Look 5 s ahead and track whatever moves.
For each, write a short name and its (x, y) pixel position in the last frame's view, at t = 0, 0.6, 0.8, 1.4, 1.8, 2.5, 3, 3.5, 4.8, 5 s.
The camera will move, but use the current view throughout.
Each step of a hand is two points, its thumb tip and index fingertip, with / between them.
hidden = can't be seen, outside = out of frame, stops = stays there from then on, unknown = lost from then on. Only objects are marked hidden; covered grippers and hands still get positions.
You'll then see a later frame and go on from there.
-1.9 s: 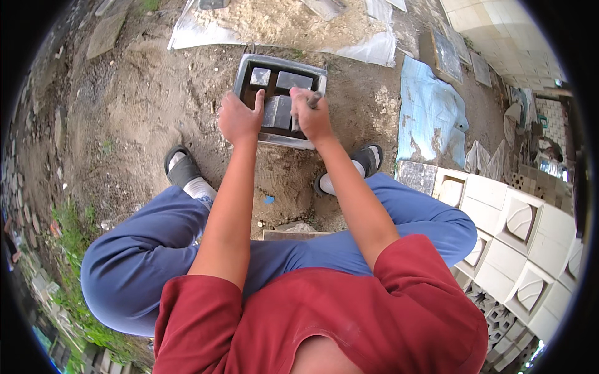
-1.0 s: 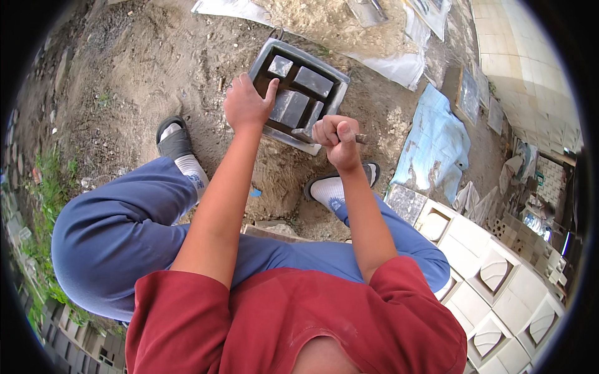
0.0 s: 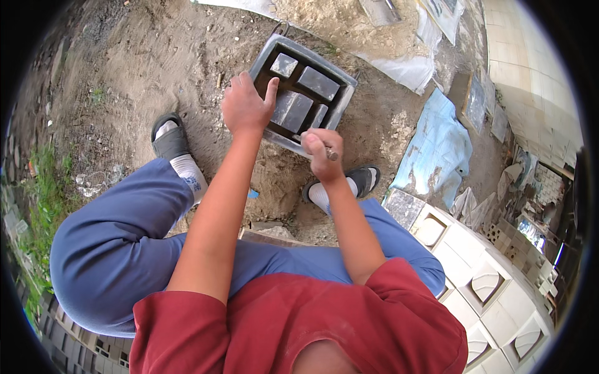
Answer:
metal scraping tool with a green-banded handle: (320, 148) (321, 147) (318, 142) (289, 130) (286, 125) (269, 112) (267, 112) (263, 114) (260, 122) (273, 126)
left hand: (275, 83)/(247, 86) (260, 80)/(246, 78) (255, 74)/(249, 75) (248, 69)/(248, 64) (224, 67)/(249, 70) (202, 73)/(234, 73) (199, 75)/(231, 76) (199, 76)/(231, 78) (224, 74)/(234, 87) (227, 74)/(234, 86)
right hand: (311, 136)/(312, 150) (312, 132)/(317, 151) (311, 127)/(314, 146) (284, 117)/(289, 137) (276, 107)/(281, 126) (250, 94)/(253, 113) (246, 95)/(249, 113) (245, 99)/(250, 114) (270, 111)/(267, 127) (281, 116)/(276, 132)

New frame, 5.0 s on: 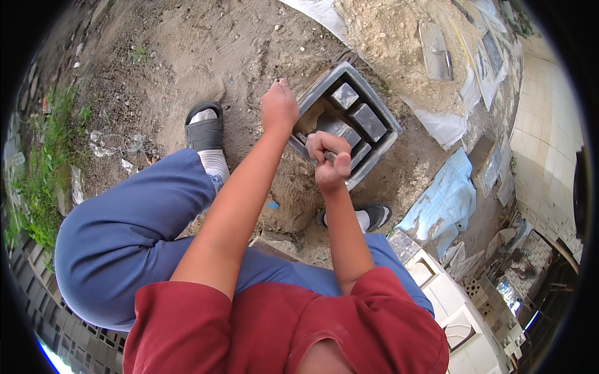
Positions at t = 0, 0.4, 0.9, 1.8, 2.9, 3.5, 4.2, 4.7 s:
metal scraping tool with a green-banded handle: (328, 156) (339, 160) (344, 161) (356, 181) (355, 190) (345, 179) (343, 176) (333, 158)
left hand: (282, 80)/(283, 94) (283, 78)/(283, 91) (285, 75)/(283, 89) (310, 82)/(296, 93) (307, 80)/(295, 92) (306, 81)/(296, 93) (305, 78)/(298, 95) (301, 77)/(295, 96)
right hand: (345, 154)/(324, 160) (357, 153)/(335, 162) (364, 164)/(343, 169) (355, 164)/(352, 184) (355, 172)/(352, 190) (342, 166)/(342, 182) (329, 155)/(331, 172) (322, 137)/(322, 155)

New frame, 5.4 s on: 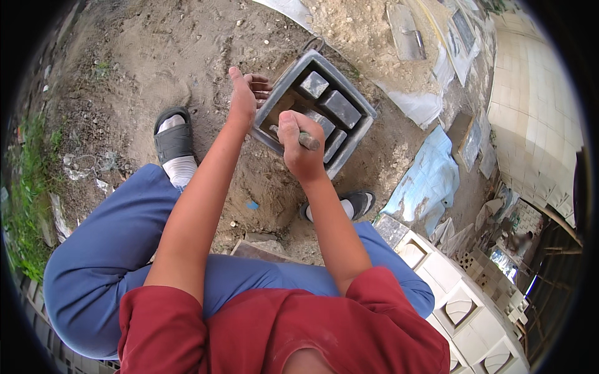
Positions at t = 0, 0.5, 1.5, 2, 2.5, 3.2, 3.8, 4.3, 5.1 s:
metal scraping tool with a green-banded handle: (299, 137) (288, 128) (320, 168) (334, 173) (319, 160) (304, 153) (306, 149) (291, 133) hidden
left hand: (231, 65)/(268, 81) (226, 68)/(265, 75) (290, 78)/(274, 84) (293, 82)/(273, 86) (290, 80)/(271, 86) (277, 70)/(272, 78) (274, 70)/(271, 81) (256, 63)/(282, 80) (248, 61)/(289, 74)
right hand: (280, 114)/(282, 133) (267, 110)/(266, 126) (306, 146)/(307, 161) (327, 154)/(325, 173) (309, 140)/(306, 158) (287, 128)/(289, 146) (305, 158)/(301, 155) (309, 138)/(294, 145) (259, 128)/(269, 138)

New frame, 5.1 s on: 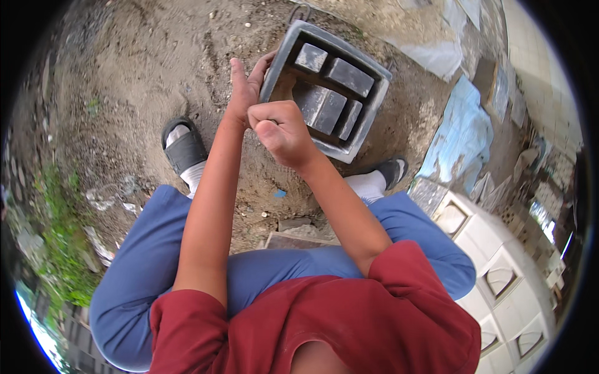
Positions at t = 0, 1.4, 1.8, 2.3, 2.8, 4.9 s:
metal scraping tool with a green-banded handle: hidden (358, 172) (360, 158) (344, 158) (322, 148) (318, 81)
left hand: (231, 56)/(282, 55) (272, 57)/(262, 66) (273, 56)/(264, 67) (271, 55)/(268, 65) (274, 54)/(272, 64) (229, 71)/(233, 75)
right hand: (251, 135)/(271, 136) (392, 184)/(360, 171) (384, 173)/(363, 168) (340, 139)/(340, 160) (317, 126)/(319, 147) (296, 60)/(301, 95)

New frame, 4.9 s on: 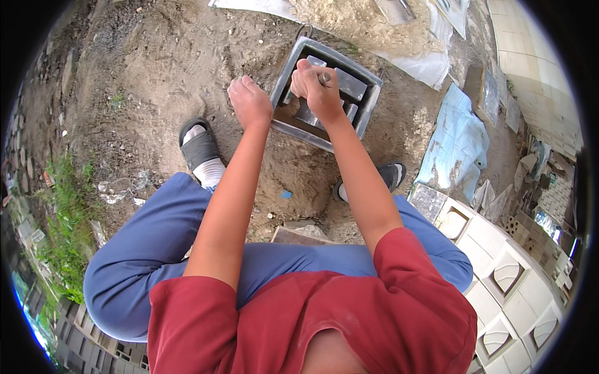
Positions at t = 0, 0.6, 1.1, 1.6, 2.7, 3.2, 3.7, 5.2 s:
metal scraping tool with a green-banded handle: (319, 79) (304, 106) (311, 94) (305, 86) (319, 75) (308, 65) (311, 79) (304, 91)
left hand: (246, 79)/(248, 84) (246, 77)/(247, 80) (248, 78)/(246, 81) (253, 75)/(250, 79) (255, 75)/(267, 96) stops
right hand: (302, 61)/(306, 92) (284, 88)/(291, 109) (301, 74)/(302, 100) (295, 66)/(298, 93) (305, 54)/(304, 78) (299, 48)/(298, 71) (295, 60)/(296, 85) (286, 79)/(285, 98)

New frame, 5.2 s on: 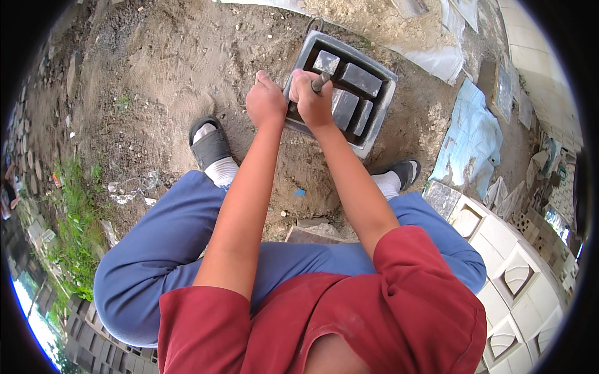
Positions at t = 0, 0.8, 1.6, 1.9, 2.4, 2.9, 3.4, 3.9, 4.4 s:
metal scraping tool with a green-banded handle: (315, 86) (315, 93) (318, 98) (319, 102) (317, 109) (310, 108) (304, 107) (308, 112) hidden
left hand: (261, 70)/(278, 90) (260, 71)/(278, 89) (258, 73)/(278, 92) (257, 73)/(278, 91) (257, 73)/(277, 92) (256, 73)/(278, 92) (254, 71)/(277, 90) (247, 74)/(274, 92) (248, 75)/(274, 93)
right hand: (296, 74)/(296, 94) (297, 74)/(297, 97) (315, 98)/(316, 107) (350, 105)/(318, 108) (333, 106)/(318, 117) (328, 104)/(317, 115) (318, 100)/(311, 113) (322, 106)/(314, 120) (326, 105)/(317, 120)

